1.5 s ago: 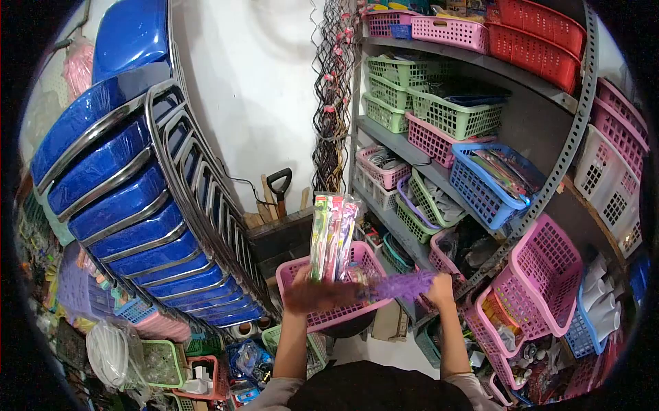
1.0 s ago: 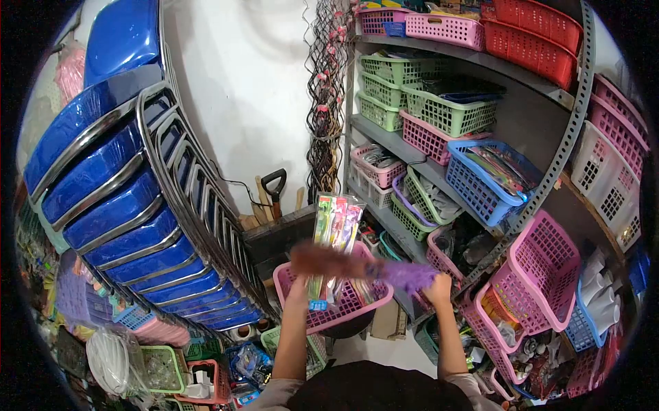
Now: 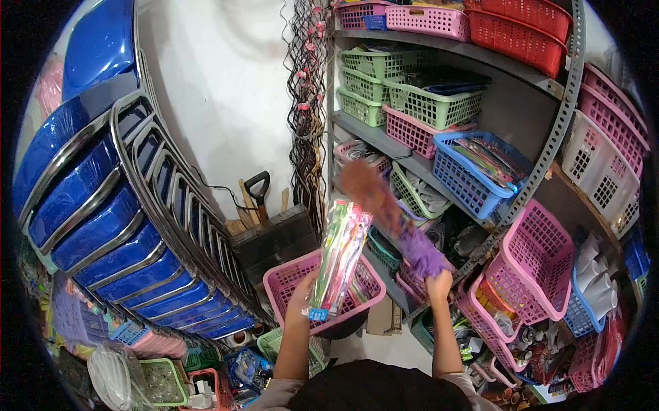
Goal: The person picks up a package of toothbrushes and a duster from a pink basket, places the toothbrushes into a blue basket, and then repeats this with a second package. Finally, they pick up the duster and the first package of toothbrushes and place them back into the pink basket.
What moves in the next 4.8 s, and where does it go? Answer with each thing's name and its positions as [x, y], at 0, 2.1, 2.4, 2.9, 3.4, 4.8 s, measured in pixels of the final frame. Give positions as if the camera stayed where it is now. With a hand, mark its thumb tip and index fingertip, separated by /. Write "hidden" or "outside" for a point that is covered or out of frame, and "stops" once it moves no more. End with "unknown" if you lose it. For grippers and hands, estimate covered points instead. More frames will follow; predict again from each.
brown and purple duster: [394, 219] [368, 265] [363, 282] [360, 256] [337, 316] [338, 258]
multicolored toothbrush package: [337, 259] [329, 269] [335, 260] [325, 269] [310, 271] [380, 241]
left hand: [316, 268]/[330, 264] [307, 268]/[315, 261] [312, 262]/[325, 259] [307, 271]/[319, 266] [298, 286]/[306, 282] [365, 254]/[376, 249]
right hand: [430, 273]/[433, 273] [421, 292]/[425, 289] [420, 292]/[424, 289] [411, 288]/[416, 287] [386, 299]/[390, 298] [373, 268]/[385, 244]

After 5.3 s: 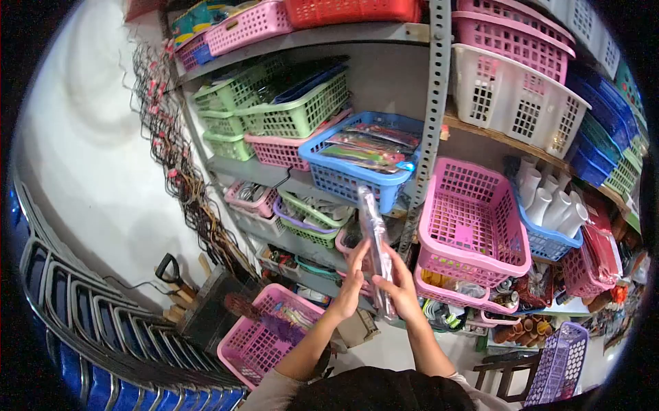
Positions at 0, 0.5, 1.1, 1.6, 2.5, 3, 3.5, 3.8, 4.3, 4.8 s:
multicolored toothbrush package: [377, 251] [431, 258] [434, 265] [426, 243] [351, 169] [373, 139] stops
blue plastic basket: [366, 157] [366, 157] [361, 166] [335, 195] [330, 202] [330, 187] [357, 157] [359, 158] [363, 166] [363, 166]
left hand: [356, 270]/[363, 242] [390, 190]/[382, 172] [383, 203]/[371, 191] [352, 259]/[335, 266] [339, 273]/[323, 281] [344, 241]/[336, 238] [378, 203]/[380, 182] [382, 207]/[380, 179] [335, 312]/[325, 297] [299, 358]/[291, 351]
right hand: [373, 280]/[382, 246] [438, 279]/[442, 251] [454, 288]/[444, 260] [451, 272]/[437, 241] [360, 176]/[352, 159] [342, 255]/[336, 227] [381, 203]/[385, 177] [384, 204]/[386, 172] [328, 307]/[322, 292] [305, 344]/[302, 329]

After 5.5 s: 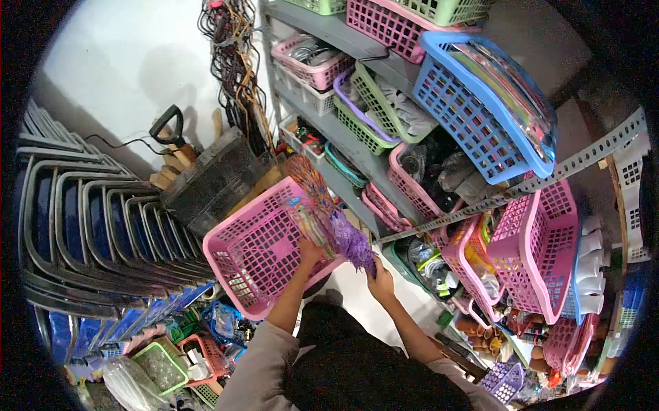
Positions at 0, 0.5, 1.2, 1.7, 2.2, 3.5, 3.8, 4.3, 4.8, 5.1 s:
brown and purple duster: [333, 217] [339, 217] [314, 237] [295, 330] [315, 300] [344, 271] [336, 291] [325, 334] [365, 260] [338, 289]
pink and green toothbrush package: [310, 227] [298, 230] [263, 254] [244, 240] [257, 253] [262, 288] [271, 290] [262, 277] [264, 283] [266, 255]
left hand: [323, 246]/[312, 238] [308, 245]/[299, 235] [240, 262]/[253, 250] [224, 274]/[233, 258] [236, 274]/[247, 257] [247, 293]/[279, 268] [245, 287]/[275, 281] [239, 294]/[253, 264] [278, 296]/[276, 270] [275, 279]/[277, 256]
right hand: [367, 270]/[373, 253] [371, 271]/[378, 255] [389, 272]/[393, 261] [391, 289]/[393, 276] [404, 289]/[407, 271] [411, 289]/[418, 273] [417, 291]/[425, 276] [418, 298]/[424, 283] [426, 285]/[434, 270] [421, 287]/[428, 271]

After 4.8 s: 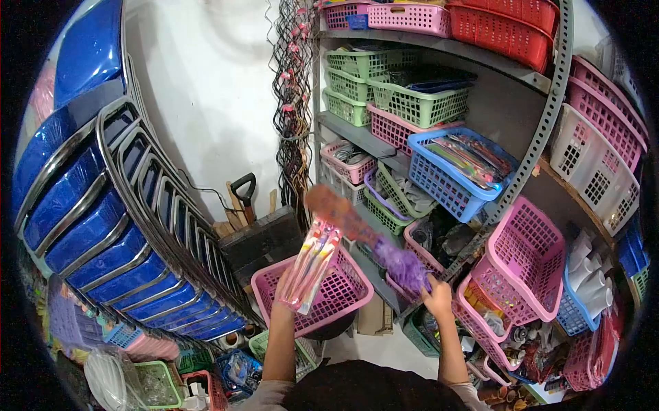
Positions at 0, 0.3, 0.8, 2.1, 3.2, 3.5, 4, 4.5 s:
brown and purple duster: [370, 239] [355, 259] [345, 247] [316, 279] [332, 267] stops
pink and green toothbrush package: [311, 263] [312, 260] [301, 273] [285, 289] [451, 256] [477, 235] [463, 157] [457, 156]
left hand: [317, 276]/[320, 257] [314, 280]/[318, 264] [286, 273]/[297, 260] [271, 295]/[284, 286] [437, 239]/[438, 224] [466, 219]/[464, 185] [448, 170]/[451, 151] [444, 169]/[441, 152]
right hand: [420, 292]/[426, 282] [417, 295]/[421, 283] [400, 292]/[405, 280] [336, 294]/[342, 282] [452, 282]/[461, 260] [478, 269]/[494, 241] [474, 178]/[475, 165] [466, 171]/[468, 161]

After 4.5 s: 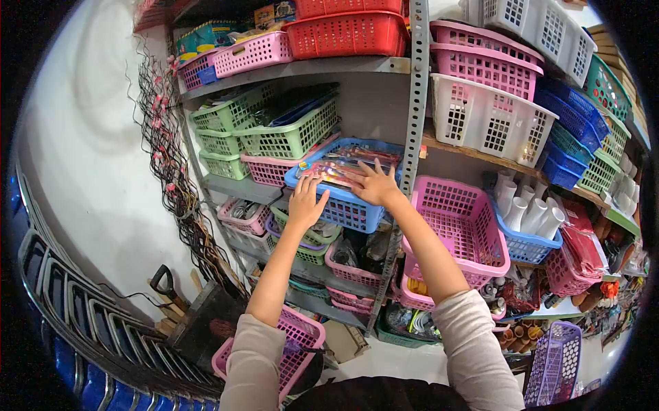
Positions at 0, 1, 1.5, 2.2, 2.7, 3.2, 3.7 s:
brown and purple duster: [285, 346] [285, 346] [238, 339] [210, 353] outside hidden hidden
left hand: [327, 194]/[319, 178] [285, 356]/[277, 348] [268, 378]/[265, 374] [238, 394]/[233, 390] outside unknown
right hand: [349, 187]/[350, 175] [299, 355]/[293, 339] [302, 351]/[302, 342] [275, 345]/[270, 337] outside outside outside

